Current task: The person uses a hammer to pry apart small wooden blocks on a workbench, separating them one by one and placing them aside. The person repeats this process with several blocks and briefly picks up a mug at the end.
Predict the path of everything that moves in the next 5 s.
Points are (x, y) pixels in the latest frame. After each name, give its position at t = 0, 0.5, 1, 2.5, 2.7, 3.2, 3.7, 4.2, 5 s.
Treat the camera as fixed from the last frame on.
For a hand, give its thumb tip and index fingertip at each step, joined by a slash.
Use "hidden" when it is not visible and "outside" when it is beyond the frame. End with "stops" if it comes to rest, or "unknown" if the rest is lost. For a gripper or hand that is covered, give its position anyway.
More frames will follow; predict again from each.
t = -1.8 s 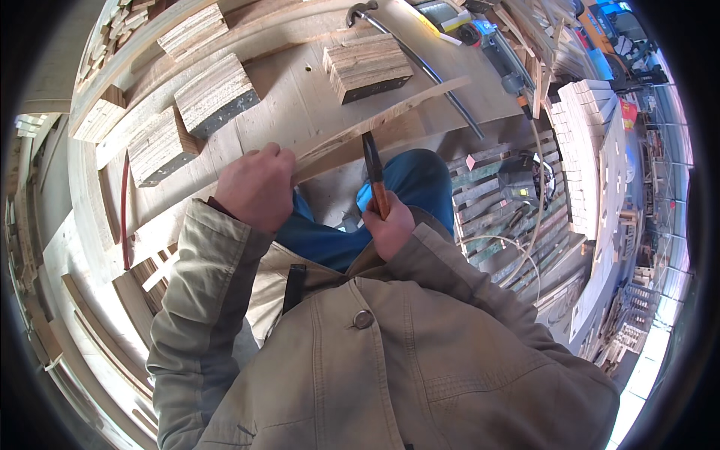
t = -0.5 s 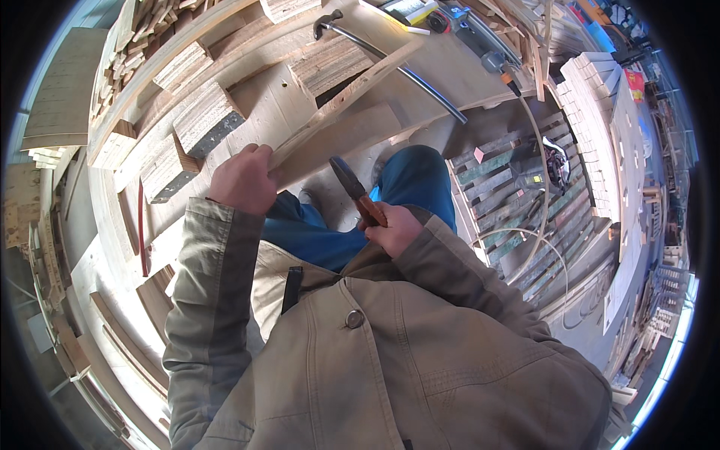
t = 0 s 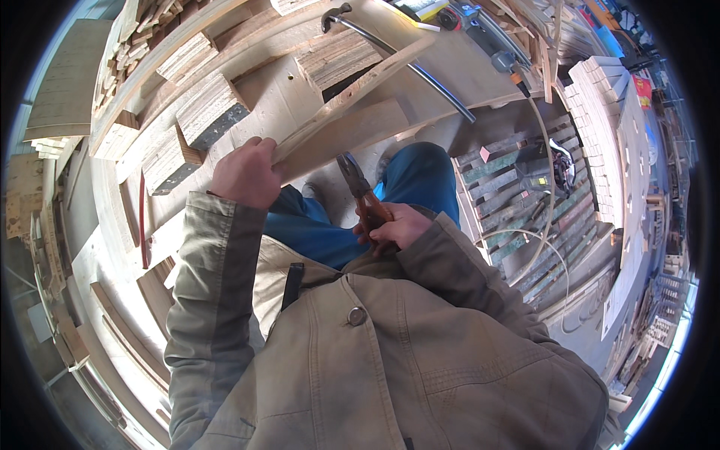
long thin wooden slat: (306, 130) (305, 133) (293, 137) (301, 153) (303, 154) (303, 153) (305, 152) (304, 152) hidden
orange-handled pliers: (366, 197) (364, 199) (381, 181) (415, 153) (421, 151) (425, 144) (427, 142) (426, 142) (415, 148)
left hand: (281, 167)/(269, 157) (277, 168)/(269, 159) (266, 178)/(252, 170) (251, 201)/(245, 188) stops
right hand: (372, 233)/(359, 220) (374, 235)/(356, 219) (384, 219)/(369, 201) (409, 188)/(406, 171) (420, 184)/(420, 167) (431, 171)/(433, 154) (434, 171)/(437, 161) (420, 172)/(430, 170) (400, 177)/(410, 177)

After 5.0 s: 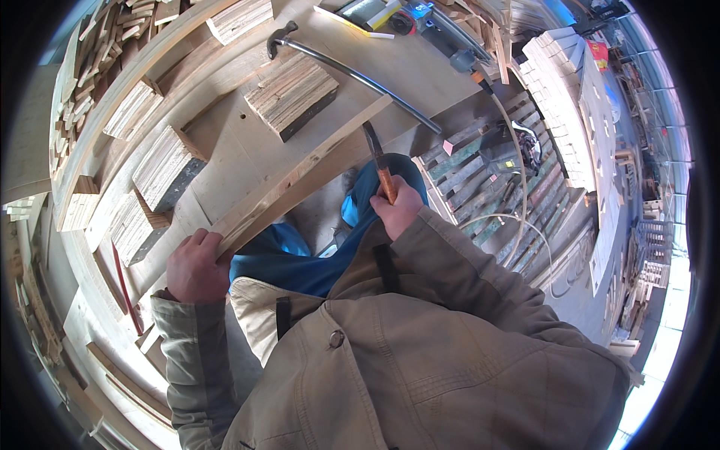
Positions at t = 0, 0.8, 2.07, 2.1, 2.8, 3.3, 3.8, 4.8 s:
orange-handled pliers: (381, 166) (366, 165) (389, 163) (389, 164) (359, 172) (378, 163) (383, 177) (357, 166)
right hand: (371, 198)/(380, 196) (352, 199)/(360, 195) (386, 195)/(394, 188) (386, 194)/(395, 188) (333, 201)/(342, 199) (374, 200)/(381, 190) (377, 207)/(374, 199) (333, 175)/(324, 175)

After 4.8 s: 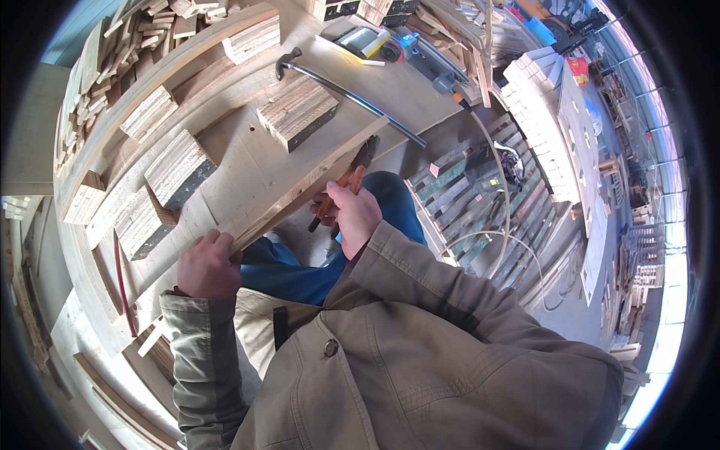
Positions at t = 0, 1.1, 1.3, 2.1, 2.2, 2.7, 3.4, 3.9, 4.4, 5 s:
long thin wooden slat: (283, 204) (281, 199) (281, 199) (278, 203) (278, 203) (279, 202) (267, 195) (273, 199) (278, 200) (280, 198)
orange-handled pliers: (353, 175) (345, 161) (343, 162) (356, 159) (357, 159) (363, 160) (392, 170) (363, 166) (353, 158) (344, 150)
right hand: (332, 183)/(324, 184) (309, 179)/(308, 174) (308, 179)/(308, 175) (326, 191)/(338, 185) (327, 193)/(340, 186) (338, 199)/(348, 187) (380, 210)/(377, 195) (350, 199)/(344, 190) (327, 183)/(323, 179) (310, 173)/(310, 173)

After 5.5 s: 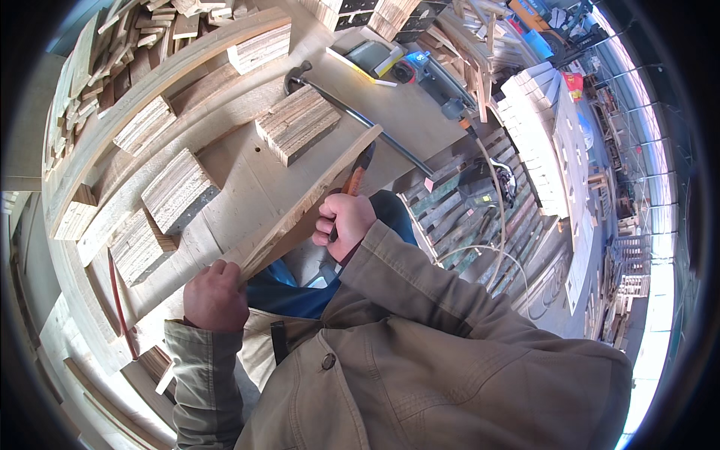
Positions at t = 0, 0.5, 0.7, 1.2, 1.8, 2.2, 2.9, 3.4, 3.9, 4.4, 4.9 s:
long thin wooden slat: (285, 225) (283, 224) (266, 211) (264, 210) (264, 209) (262, 216) (264, 217) (263, 218) (252, 236) (236, 263) (255, 231)
orange-handled pliers: (356, 175) (369, 177) (389, 189) (393, 190) (410, 189) (373, 220) (393, 198) (404, 119) (395, 117) (398, 122) (398, 122)
left hand: (242, 286)/(233, 282) (240, 285)/(228, 279) (234, 279)/(220, 273) (234, 278)/(220, 272) (232, 279)/(220, 270) (234, 276)/(221, 268) (237, 277)/(223, 270) (236, 274)/(225, 266) (238, 270)/(230, 262) (216, 298)/(201, 278) (183, 359)/(168, 353)
right hand: (324, 206)/(336, 206) (344, 224)/(350, 208) (374, 239)/(376, 222) (376, 234)/(372, 219) (405, 216)/(407, 203) (392, 236)/(384, 212) (402, 223)/(396, 194) (407, 140)/(420, 117) (416, 138)/(423, 117) (424, 177)/(427, 161) (342, 272)/(335, 261)

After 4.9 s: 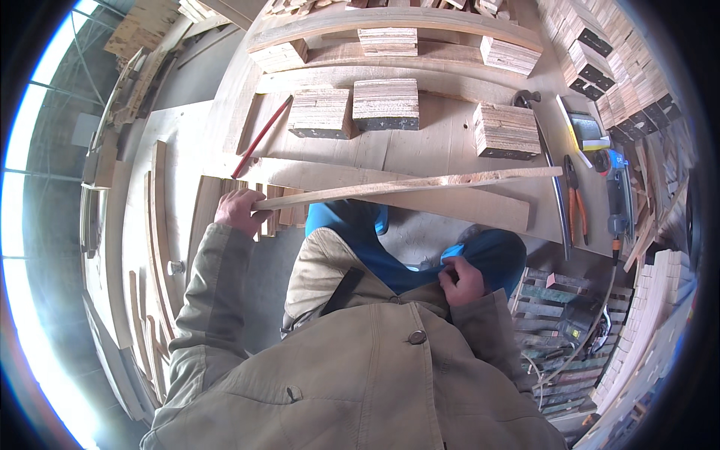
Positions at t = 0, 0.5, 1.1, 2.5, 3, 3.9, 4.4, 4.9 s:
long thin wooden slat: (412, 184) (415, 187) (393, 147) hidden hidden hidden hidden hidden
left hand: (268, 213)/(261, 199) (276, 227)/(267, 218) (273, 245)/(263, 240) (203, 218)/(196, 223) (299, 263)/(295, 261) (351, 206)/(349, 185) (459, 152)/(461, 92) (481, 152)/(480, 100)
right hand: (443, 272)/(446, 260) (443, 258)/(445, 248) (453, 252)/(455, 244) (452, 260)/(455, 253) (442, 260)/(446, 254) (513, 247)/(531, 234) (538, 242)/(560, 228) (538, 241)/(557, 227)

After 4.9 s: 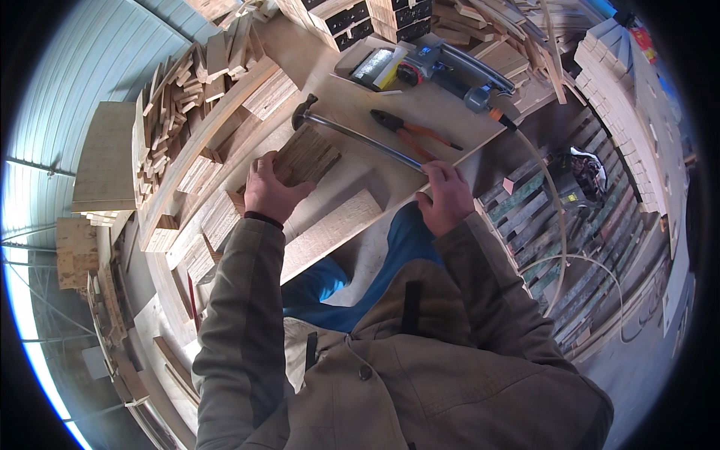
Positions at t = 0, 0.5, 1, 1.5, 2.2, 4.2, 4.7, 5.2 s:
orange-handled pliers: (407, 129) (407, 129) (407, 129) (407, 129) (406, 127) (381, 254) (367, 257) (363, 247)
plywood block with a black side: (306, 157) (326, 181) (318, 180) (319, 216) (320, 217) (310, 205) (319, 199) (321, 197)
left hand: (309, 186)/(275, 153) (320, 207)/(295, 175) (315, 208)/(290, 175) (332, 256)/(308, 226) (327, 247)/(294, 198) (316, 219)/(281, 189) (316, 172)/(302, 175) (318, 175)/(305, 179)
right hand: (420, 195)/(423, 168) (421, 194)/(425, 168) (434, 175)/(438, 149) (430, 173)/(435, 147) (430, 153)/(436, 124) (389, 302)/(377, 274) (390, 299)/(374, 277) (392, 285)/(383, 269)

